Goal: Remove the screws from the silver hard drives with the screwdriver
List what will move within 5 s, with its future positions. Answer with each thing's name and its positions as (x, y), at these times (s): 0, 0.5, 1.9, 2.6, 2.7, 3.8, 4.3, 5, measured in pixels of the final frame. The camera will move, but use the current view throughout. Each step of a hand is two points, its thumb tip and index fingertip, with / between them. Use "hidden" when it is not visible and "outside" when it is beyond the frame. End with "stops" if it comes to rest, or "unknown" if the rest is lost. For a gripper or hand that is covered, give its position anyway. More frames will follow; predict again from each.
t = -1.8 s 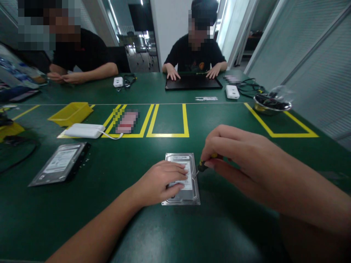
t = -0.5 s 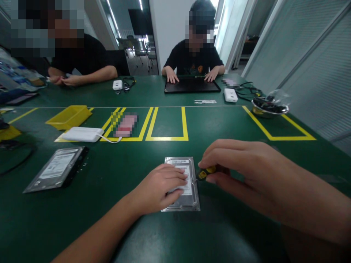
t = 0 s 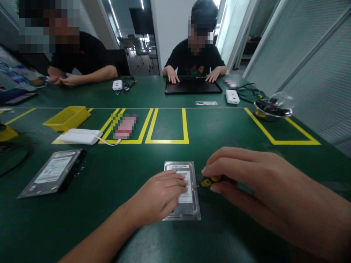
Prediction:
right hand: (215, 181)/(205, 186) (218, 184)/(203, 190) (209, 179)/(207, 186) (211, 184)/(209, 186) (213, 182)/(207, 188) (212, 183)/(207, 191) (221, 187)/(206, 197) (211, 177)/(207, 178)

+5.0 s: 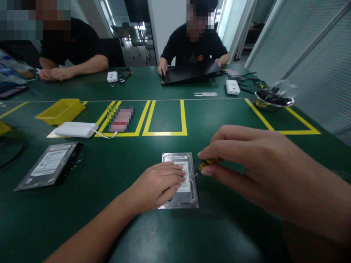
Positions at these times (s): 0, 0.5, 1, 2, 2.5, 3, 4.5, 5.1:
yellow and black screwdriver: (205, 165) (206, 165) (207, 161) (201, 167) (201, 168) (203, 164) (204, 161) (204, 150)
right hand: (208, 163)/(204, 165) (211, 166)/(197, 168) (211, 163)/(205, 166) (208, 163)/(205, 171) (210, 163)/(204, 172) (210, 160)/(203, 168) (206, 156)/(207, 160) (192, 152)/(205, 152)

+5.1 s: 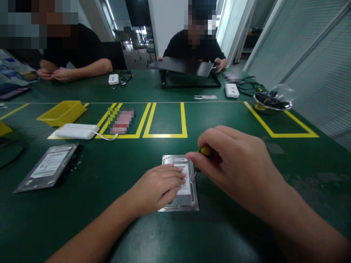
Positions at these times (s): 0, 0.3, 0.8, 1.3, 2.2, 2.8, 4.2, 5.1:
yellow and black screwdriver: (204, 153) (204, 154) (205, 161) (201, 168) (202, 167) (203, 160) (203, 163) (200, 154)
right hand: (193, 155)/(205, 155) (195, 155)/(208, 156) (204, 161)/(203, 161) (204, 164)/(195, 167) (216, 168)/(200, 171) (204, 161)/(200, 160) (214, 159)/(198, 162) (186, 157)/(204, 157)

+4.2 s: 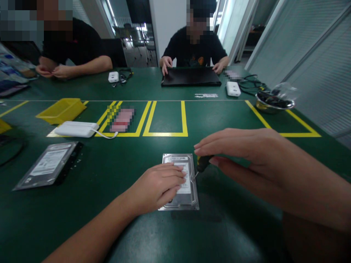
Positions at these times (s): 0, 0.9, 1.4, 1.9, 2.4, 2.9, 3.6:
yellow and black screwdriver: (203, 161) (200, 155) (229, 154) (246, 153) (254, 152) (258, 155) (259, 158)
left hand: (179, 188)/(187, 185) (179, 190)/(187, 185) (178, 191)/(187, 186) (190, 225)/(190, 187) (190, 218)/(194, 187) (176, 205)/(190, 185) (189, 203)/(192, 177)
right hand: (216, 158)/(199, 161) (186, 155)/(205, 156) unknown

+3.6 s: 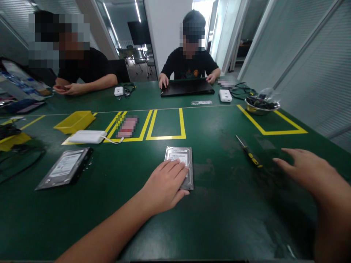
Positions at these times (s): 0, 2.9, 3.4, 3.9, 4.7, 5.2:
small silver screw: hidden hidden hidden (209, 169) (191, 171) (187, 176)
left hand: (188, 192)/(189, 171) (190, 189)/(190, 168) (190, 189)/(190, 168) (190, 190)/(189, 168) (192, 194)/(188, 169) (184, 183)/(188, 178)

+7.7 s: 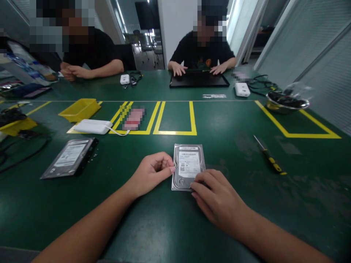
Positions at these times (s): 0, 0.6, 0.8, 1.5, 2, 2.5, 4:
small silver screw: (175, 167) (174, 179) (175, 180) (174, 186) (174, 189) stops
left hand: (175, 169)/(172, 169) (175, 180)/(176, 178) (174, 183)/(176, 181) (168, 188)/(173, 189) (170, 191)/(173, 192) (170, 191)/(174, 192) (171, 193)/(172, 191)

